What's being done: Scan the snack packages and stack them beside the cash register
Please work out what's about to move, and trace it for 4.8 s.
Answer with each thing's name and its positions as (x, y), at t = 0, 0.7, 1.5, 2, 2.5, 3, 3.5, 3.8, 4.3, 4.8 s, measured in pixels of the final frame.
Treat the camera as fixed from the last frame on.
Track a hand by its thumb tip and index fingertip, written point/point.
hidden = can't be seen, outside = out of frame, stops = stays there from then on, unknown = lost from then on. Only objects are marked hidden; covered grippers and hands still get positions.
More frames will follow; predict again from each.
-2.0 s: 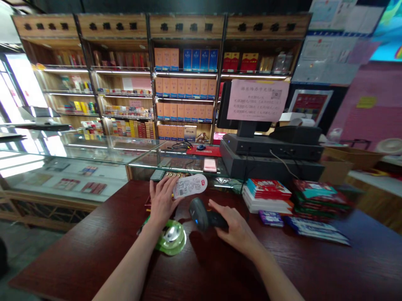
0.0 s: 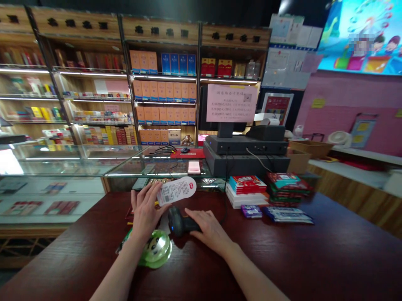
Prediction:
pink and blue duck candy package: (177, 191) (187, 197) (188, 200) (191, 196) (194, 193) (195, 196) (208, 198) (226, 203) (255, 216) (273, 231)
left hand: (167, 200)/(161, 183) (175, 207)/(171, 188) (175, 207)/(172, 184) (173, 203)/(173, 184) (174, 203)/(174, 188) (175, 200)/(177, 197) (189, 204)/(190, 201) (205, 208)/(208, 205) (241, 236)/(246, 222) (259, 252)/(261, 230)
right hand: (193, 232)/(184, 210) (212, 200)/(210, 190) (207, 203)/(205, 199) (209, 200)/(206, 194) (216, 200)/(211, 192) (212, 204)/(212, 196) (224, 209)/(226, 195) (242, 215)/(243, 200) (274, 227)/(272, 208) (293, 240)/(287, 218)

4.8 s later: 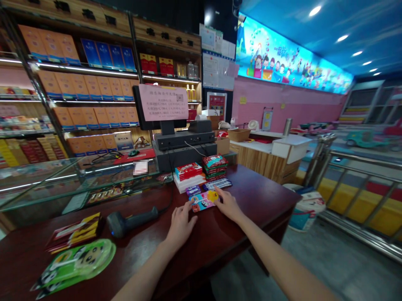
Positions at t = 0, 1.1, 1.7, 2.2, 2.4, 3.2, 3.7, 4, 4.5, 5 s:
green panda candy package: (78, 263) (78, 263) (78, 263) (78, 263) (78, 263) (78, 263) (78, 263) (72, 263) (97, 227) (121, 210)
left hand: (193, 218)/(195, 202) (200, 216)/(200, 205) (197, 216)/(196, 203) (176, 209)/(176, 196) (163, 208)/(163, 195) (94, 219)/(92, 209) (71, 232)/(70, 223) (69, 234)/(69, 225) (80, 220)/(84, 211) (116, 222)/(117, 198)
right hand: (216, 201)/(214, 187) (220, 199)/(218, 187) (216, 197)/(215, 185) (199, 198)/(197, 186) (188, 200)/(186, 188) (131, 219)/(128, 204) (82, 267)/(80, 240) (78, 274)/(77, 242) (116, 234)/(104, 208) (139, 214)/(126, 194)

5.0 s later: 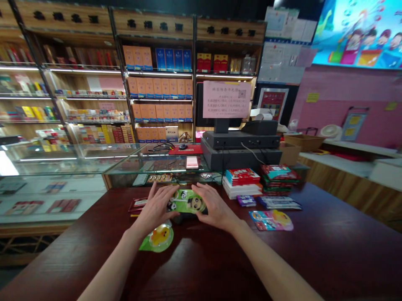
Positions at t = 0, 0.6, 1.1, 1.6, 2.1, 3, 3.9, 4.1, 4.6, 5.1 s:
green panda candy package: (187, 201) (171, 188) (169, 187) (167, 187) (173, 190) (188, 198) stops
left hand: (177, 209)/(180, 187) (166, 198)/(161, 181) (164, 197)/(160, 181) (161, 198)/(155, 182) (168, 200)/(160, 183) (181, 210)/(176, 187) (180, 205)/(180, 186) (180, 206)/(182, 187) (181, 207)/(180, 184) (179, 209)/(178, 186)
right hand: (199, 210)/(191, 187) (192, 223)/(187, 197) (193, 221)/(184, 203) (201, 218)/(189, 201) (199, 221)/(190, 203) (206, 202)/(198, 189) (204, 194)/(201, 196) (204, 193)/(201, 196) (204, 195)/(202, 201) (205, 193)/(201, 191)

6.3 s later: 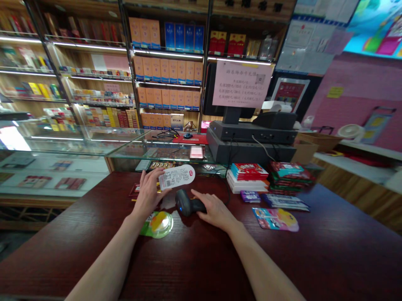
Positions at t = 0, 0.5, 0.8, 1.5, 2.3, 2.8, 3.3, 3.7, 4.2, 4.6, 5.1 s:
green panda candy package: (177, 177) (178, 178) (179, 179) (179, 179) (179, 177) (183, 178) (193, 187) (200, 189) (217, 189) (236, 193) (261, 197)
left hand: (168, 187)/(164, 173) (168, 187)/(166, 173) (170, 189)/(165, 171) (168, 187)/(165, 172) (170, 187)/(163, 171) (173, 189)/(167, 175) (182, 197)/(180, 178) (187, 199)/(186, 173) (203, 200)/(199, 175) (219, 197)/(217, 181) (243, 208)/(241, 185)
right hand: (200, 212)/(192, 190) (201, 210)/(194, 187) (202, 213)/(194, 188) (203, 214)/(194, 189) (194, 214)/(187, 195) (205, 193)/(203, 184) (213, 187)/(210, 182) (219, 190)/(215, 186) (239, 194)/(234, 188) (257, 198)/(253, 191) (287, 201)/(279, 198)

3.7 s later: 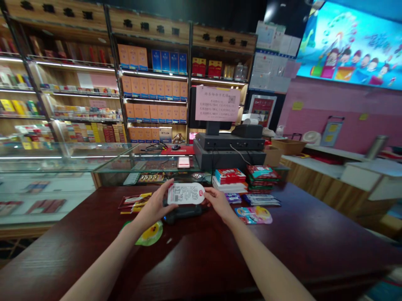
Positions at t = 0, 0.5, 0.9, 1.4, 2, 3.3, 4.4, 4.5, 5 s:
green panda candy package: (187, 194) (202, 193) (219, 195) (240, 197) (257, 202) (258, 212) (257, 214) stops
left hand: (175, 204)/(173, 181) (189, 203)/(184, 182) (203, 200)/(201, 185) (225, 207)/(222, 187) (243, 216)/(241, 197) (240, 233)/(242, 212) (228, 220)/(230, 202) (226, 218)/(230, 200) (210, 209)/(217, 195)
right hand: (203, 193)/(200, 191) (219, 194)/(216, 190) (235, 197)/(232, 192) (258, 197)/(254, 195) (276, 200)/(268, 201) (273, 219)/(269, 206) (274, 214)/(269, 202) (273, 211)/(267, 200) (248, 203)/(243, 191)

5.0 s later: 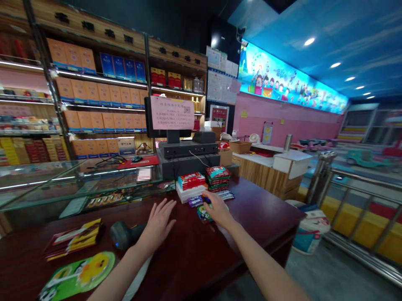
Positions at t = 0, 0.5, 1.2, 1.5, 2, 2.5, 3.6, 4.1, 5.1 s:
green candy package with yellow duck: (79, 275) (79, 275) (79, 275) (79, 275) (79, 275) (80, 276) (96, 232) (134, 214) (149, 202)
left hand: (171, 219)/(177, 203) (149, 217)/(156, 204) (120, 218)/(127, 209) (108, 222)/(116, 214) (98, 233)/(104, 229) (98, 267)/(106, 245) (102, 235)/(102, 209) (139, 223)/(140, 197) (146, 214)/(141, 190)
right hand: (206, 204)/(201, 194) (188, 208)/(182, 197) (166, 216)/(159, 205) (158, 220)/(151, 209) (150, 227)/(141, 216) (151, 226)/(143, 215) (153, 224)/(146, 209) (143, 233)/(151, 200) (156, 215)/(162, 194)

